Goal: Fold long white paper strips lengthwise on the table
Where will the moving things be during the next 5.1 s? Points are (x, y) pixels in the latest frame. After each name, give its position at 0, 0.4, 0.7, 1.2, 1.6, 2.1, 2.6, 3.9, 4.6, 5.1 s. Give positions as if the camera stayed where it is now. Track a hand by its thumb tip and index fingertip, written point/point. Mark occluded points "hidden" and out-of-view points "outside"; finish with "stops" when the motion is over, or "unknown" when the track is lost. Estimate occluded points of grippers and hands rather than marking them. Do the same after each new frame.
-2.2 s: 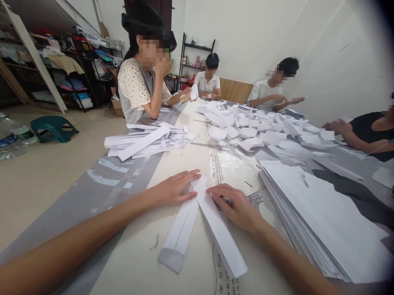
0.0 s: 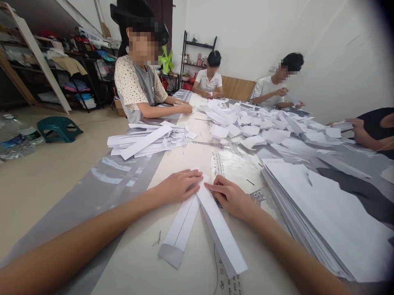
white paper strip with center seam: (183, 223) (181, 218) (181, 217) (180, 216) (180, 216) (179, 212) (178, 211) (178, 211) (178, 212) (178, 207)
plain folded white paper strip: (218, 225) (215, 220) (215, 221) (214, 220) (214, 220) (212, 216) (212, 216) (212, 217) (211, 216) (211, 212)
right hand: (216, 189)/(203, 188) (217, 189)/(203, 186) (217, 189)/(203, 187) (218, 189)/(203, 186) (217, 189)/(203, 187) (217, 189)/(203, 187) (217, 191)/(204, 189) (218, 194)/(205, 198) (218, 201)/(200, 208) (221, 194)/(202, 198)

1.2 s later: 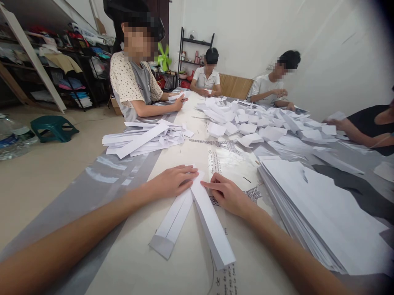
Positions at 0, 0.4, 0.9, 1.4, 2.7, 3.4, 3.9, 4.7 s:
white paper strip with center seam: (177, 215) (176, 215) (175, 210) (174, 210) (174, 210) (174, 210) (174, 206) (172, 202)
plain folded white paper strip: (211, 218) (210, 218) (209, 214) (209, 214) (208, 214) (208, 213) (207, 210) (204, 206)
right hand: (214, 187)/(200, 184) (214, 187)/(200, 185) (214, 187)/(200, 186) (214, 188)/(201, 187) (214, 192)/(202, 196) (215, 199)/(196, 206) (218, 192)/(199, 196) (215, 191)/(199, 195)

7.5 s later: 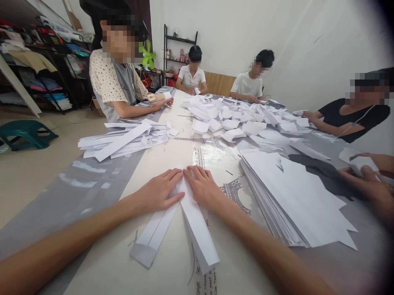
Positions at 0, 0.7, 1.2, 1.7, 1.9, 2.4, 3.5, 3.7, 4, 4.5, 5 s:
white paper strip with center seam: (160, 219) (161, 218) (158, 216) (158, 209) (157, 209) (155, 206) (152, 205) (151, 204) (150, 201) (150, 197) (147, 201)
plain folded white paper strip: (196, 220) (196, 218) (194, 219) (190, 211) (190, 211) (188, 204) (183, 200) (182, 199) (180, 198) (179, 193) (178, 192)
left hand: (184, 194)/(187, 178) (184, 194)/(185, 178) (183, 193)/(185, 174) (180, 188)/(182, 170) (180, 188)/(182, 170) (176, 183)/(178, 166) (177, 187)/(180, 172) (177, 186)/(181, 171) (176, 185)/(181, 170) (174, 181)/(178, 167) (177, 186)/(176, 166)
right hand: (197, 182)/(184, 172) (197, 177)/(183, 170) (200, 182)/(184, 180) (199, 183)/(184, 181) (199, 183)/(184, 181) (200, 185)/(183, 186) (199, 186)/(183, 192) (199, 187)/(183, 194) (199, 188)/(183, 195) stops

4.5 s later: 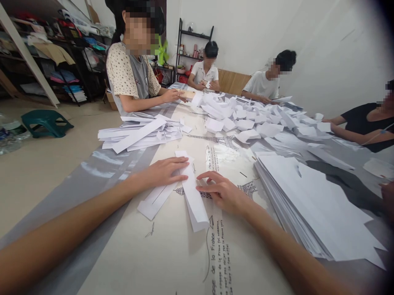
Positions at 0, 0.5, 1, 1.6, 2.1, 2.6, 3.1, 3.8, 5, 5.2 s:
white paper strip with center seam: (163, 191) (160, 194) (157, 196) (157, 193) (156, 191) (156, 190) (155, 189) (153, 193) (151, 189) (151, 189)
plain folded white paper strip: (191, 189) (191, 188) (191, 187) (190, 186) (189, 183) (189, 182) (189, 181) (189, 180) (186, 177) (186, 178)
left hand: (187, 177)/(190, 164) (190, 183)/(189, 162) (192, 184)/(191, 160) (191, 182)/(191, 159) (190, 181)/(190, 158) unknown
right hand: (212, 188)/(195, 193) (210, 188)/(195, 194) (210, 188)/(195, 195) (211, 189)/(196, 198) (211, 193)/(197, 203) (212, 195)/(198, 206) (213, 197)/(200, 209) (212, 198)/(200, 210) (206, 202)/(201, 216) (204, 204)/(201, 218)

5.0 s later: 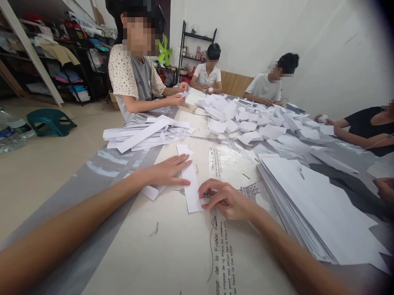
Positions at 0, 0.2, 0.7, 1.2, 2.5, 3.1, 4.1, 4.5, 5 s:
white paper strip with center seam: (155, 188) (155, 189) (155, 189) (155, 189) (173, 195) stops
plain folded white paper strip: (190, 178) (190, 178) (190, 178) (191, 178) (204, 178) (209, 179) (204, 180) (206, 187) (200, 179)
right hand: (210, 203)/(205, 217) (208, 204)/(205, 218) (210, 204)/(206, 219) (214, 197)/(202, 207) (208, 182)/(205, 174) (212, 177)/(208, 168) (215, 177)/(208, 169) (207, 185)/(201, 172) (213, 189)/(204, 186)

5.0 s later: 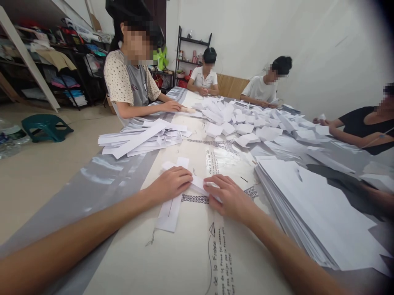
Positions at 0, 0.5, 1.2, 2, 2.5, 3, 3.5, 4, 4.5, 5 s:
white paper strip with center seam: (172, 202) (172, 202) (185, 227) (204, 235) (202, 234) stops
plain folded white paper strip: (198, 184) (203, 184) (204, 195) (224, 216) (223, 216) (222, 216) (223, 218) (224, 217) (220, 218) (218, 221)
left hand: (191, 182)/(194, 183) (193, 180)/(190, 184) (202, 198)/(195, 207) (201, 195)/(203, 180) (199, 195)/(202, 182) (195, 188)/(199, 177) (197, 192)/(204, 178) (200, 195)/(206, 177) (199, 195)/(206, 181) (196, 192)/(201, 182)
right hand: (211, 194)/(201, 191) (217, 185)/(216, 194) (219, 173)/(220, 167) (205, 187)/(201, 172) (211, 183)/(199, 176) (205, 189)/(196, 178) (209, 184)/(201, 170) (208, 185)/(203, 168) (204, 188)/(198, 171) (201, 189)/(194, 172)

